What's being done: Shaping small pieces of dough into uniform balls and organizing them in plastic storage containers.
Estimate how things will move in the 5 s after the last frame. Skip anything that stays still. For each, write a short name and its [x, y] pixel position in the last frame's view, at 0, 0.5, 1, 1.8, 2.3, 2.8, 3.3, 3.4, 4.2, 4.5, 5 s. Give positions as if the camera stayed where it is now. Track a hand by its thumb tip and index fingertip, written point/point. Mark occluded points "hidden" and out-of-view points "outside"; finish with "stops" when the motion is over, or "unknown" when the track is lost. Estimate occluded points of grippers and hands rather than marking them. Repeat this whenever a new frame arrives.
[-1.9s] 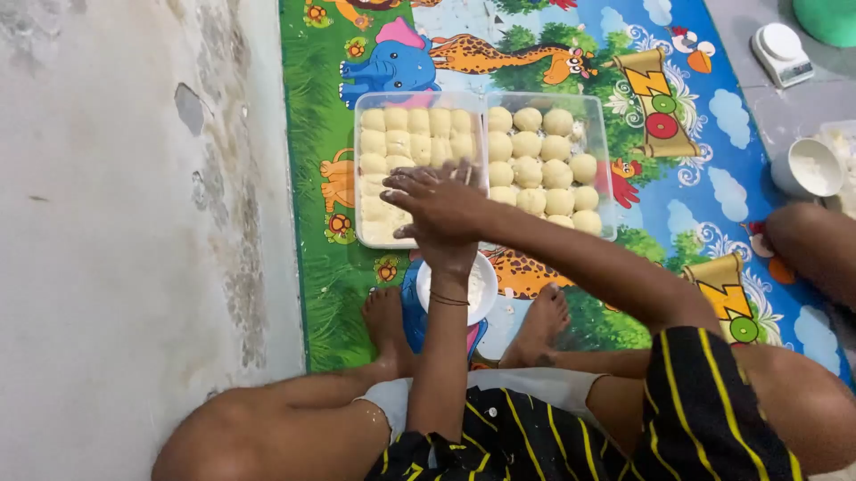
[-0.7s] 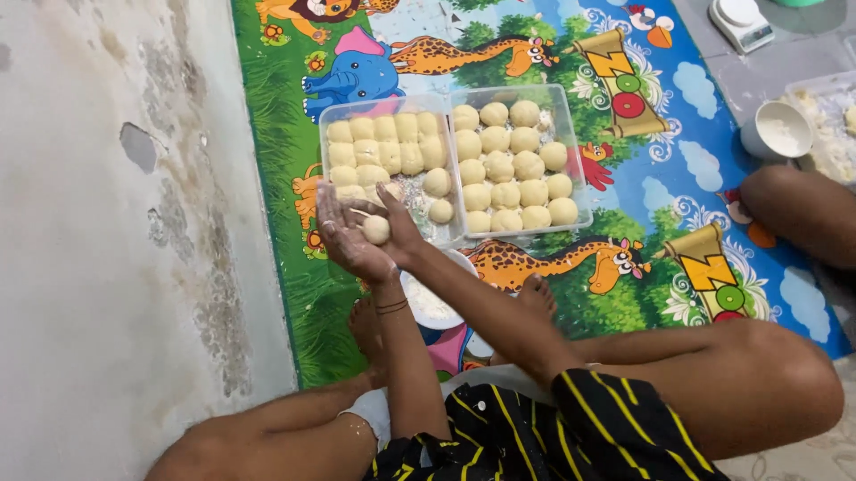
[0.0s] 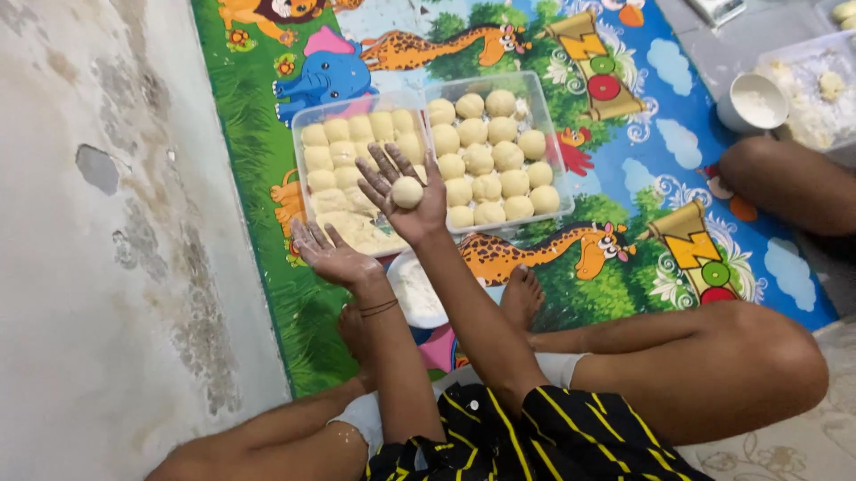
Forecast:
round dough ball: [407, 192] [367, 188] [362, 171] [419, 221] [414, 215] [414, 228] [418, 232] [419, 235] hidden hidden hidden
left hand: [293, 246]/[292, 228] [293, 250]/[290, 233] [283, 263]/[279, 240] [286, 256]/[286, 235] [292, 258]/[292, 237] [288, 255]/[291, 237] [287, 254]/[291, 237] [284, 256]/[288, 239] [259, 275]/[260, 257] [261, 271]/[263, 253] [265, 269]/[267, 251]
right hand: [430, 148]/[389, 145] [395, 170]/[357, 174] [363, 149]/[351, 156] [424, 232]/[417, 216] [414, 226]/[410, 212] [414, 235]/[412, 222] [425, 237]/[416, 228] [427, 237]/[417, 229] [371, 242]/[359, 232] stops

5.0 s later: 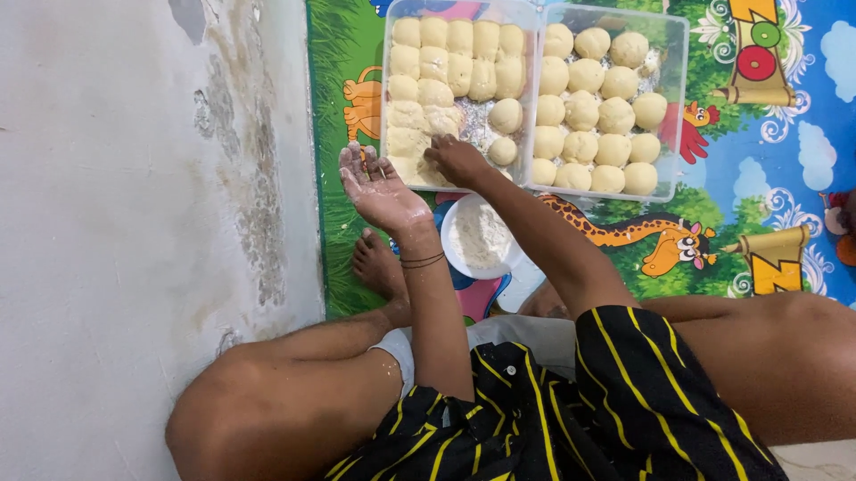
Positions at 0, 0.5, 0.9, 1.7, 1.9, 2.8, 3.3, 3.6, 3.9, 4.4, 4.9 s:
right hand: [439, 166]/[427, 155] [440, 164]/[436, 160] [442, 165]/[433, 154] [438, 163]/[439, 159] [432, 132]/[431, 129] [454, 128]/[448, 125] [440, 150]/[439, 148] [442, 114]/[447, 108] [444, 149]/[448, 142] [436, 143]/[443, 136] [440, 139]/[452, 136]

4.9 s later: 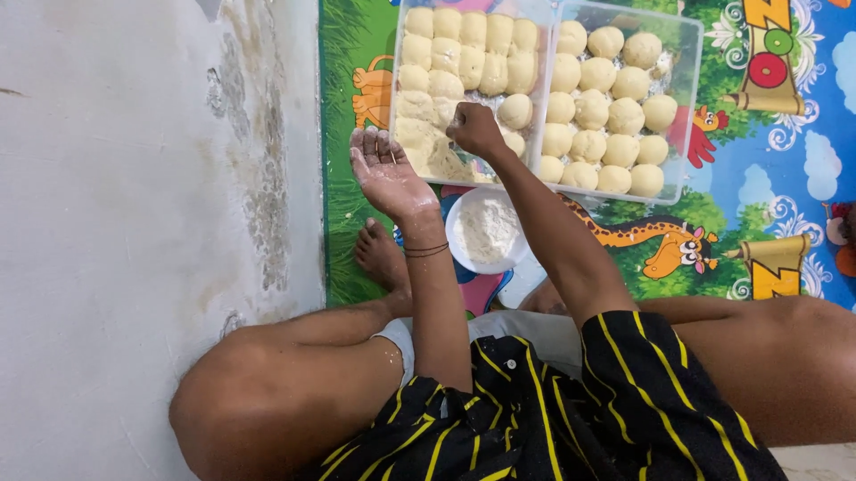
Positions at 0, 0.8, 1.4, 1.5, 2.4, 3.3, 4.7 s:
small sticky dough piece: hidden hidden [451, 76] [449, 91] [484, 115] [486, 120] [474, 117]
left hand: [349, 152]/[356, 136] [335, 158]/[339, 139] [404, 118]/[398, 97] [424, 114]/[408, 85] [486, 129]/[474, 101] [486, 127]/[478, 117] [462, 120]/[457, 115]
right hand: [450, 129]/[461, 127] [435, 156]/[437, 151] [453, 68]/[450, 58] [454, 85]/[449, 77] [496, 113]/[493, 105] [496, 119]/[494, 111] [485, 121]/[475, 114]

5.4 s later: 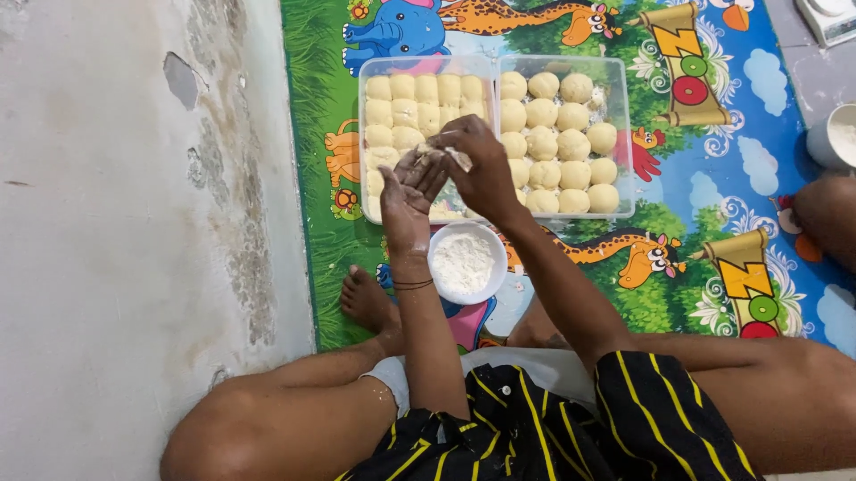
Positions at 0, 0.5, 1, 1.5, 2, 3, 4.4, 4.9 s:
small sticky dough piece: [431, 150] [424, 161] [441, 147] [490, 112] [498, 107] [497, 106] [491, 106] [498, 108]
left hand: [379, 169]/[418, 149] [423, 169]/[420, 164] [433, 163]/[436, 143] [403, 166]/[403, 150] [400, 168]/[397, 154] stops
right hand: [439, 152]/[434, 145] [435, 167]/[432, 159] [448, 156]/[448, 136] [497, 108]/[483, 95] [508, 100]/[490, 96] [515, 98]/[490, 105] [509, 102]/[489, 107] [515, 99]/[491, 106]

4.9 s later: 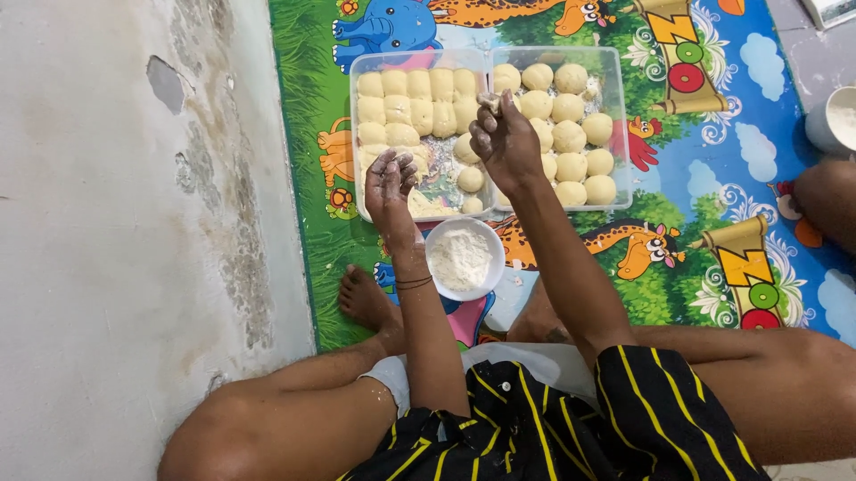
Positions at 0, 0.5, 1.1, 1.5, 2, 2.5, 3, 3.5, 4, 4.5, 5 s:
small sticky dough piece: [490, 102] [494, 104] [474, 115] [483, 109] [494, 104] [565, 85] [673, 54] [637, 44] [636, 41] [645, 48] [640, 50]
right hand: [507, 92]/[482, 100] [494, 103]/[485, 110] [472, 115]/[473, 119] [479, 105]/[474, 114] [498, 98]/[486, 109] [591, 56]/[571, 79] [672, 48]/[664, 64] [637, 53]/[636, 35] [644, 49]/[633, 51] [668, 45]/[640, 60] [662, 50]/[642, 55]

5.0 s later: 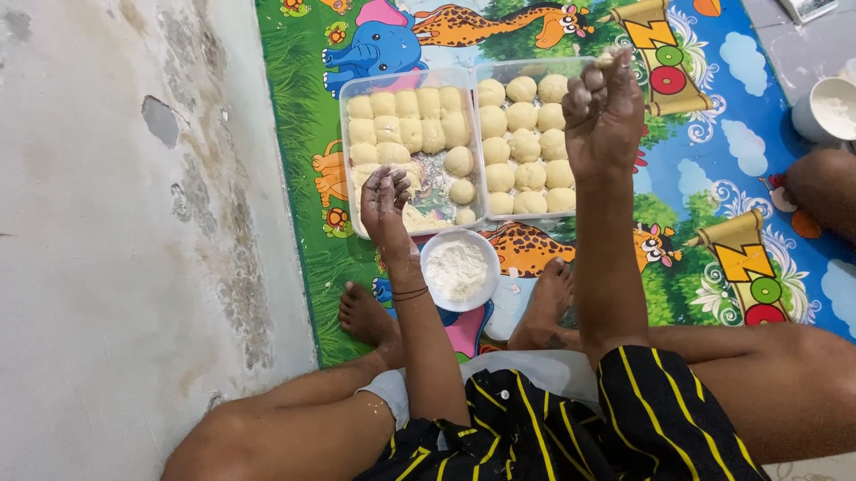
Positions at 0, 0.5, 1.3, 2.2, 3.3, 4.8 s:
small sticky dough piece: [606, 60] [610, 58] [613, 62] [594, 59] [761, 77] hidden
left hand: [386, 181]/[387, 169] [385, 181]/[387, 169] [387, 181]/[387, 169] [385, 181]/[387, 169] [386, 181]/[388, 170] [268, 267]/[258, 264]
right hand: [626, 58]/[608, 65] [623, 60]/[605, 62] [619, 57]/[598, 79] [595, 64]/[580, 53] [777, 94]/[826, 49] [463, 130]/[451, 115]

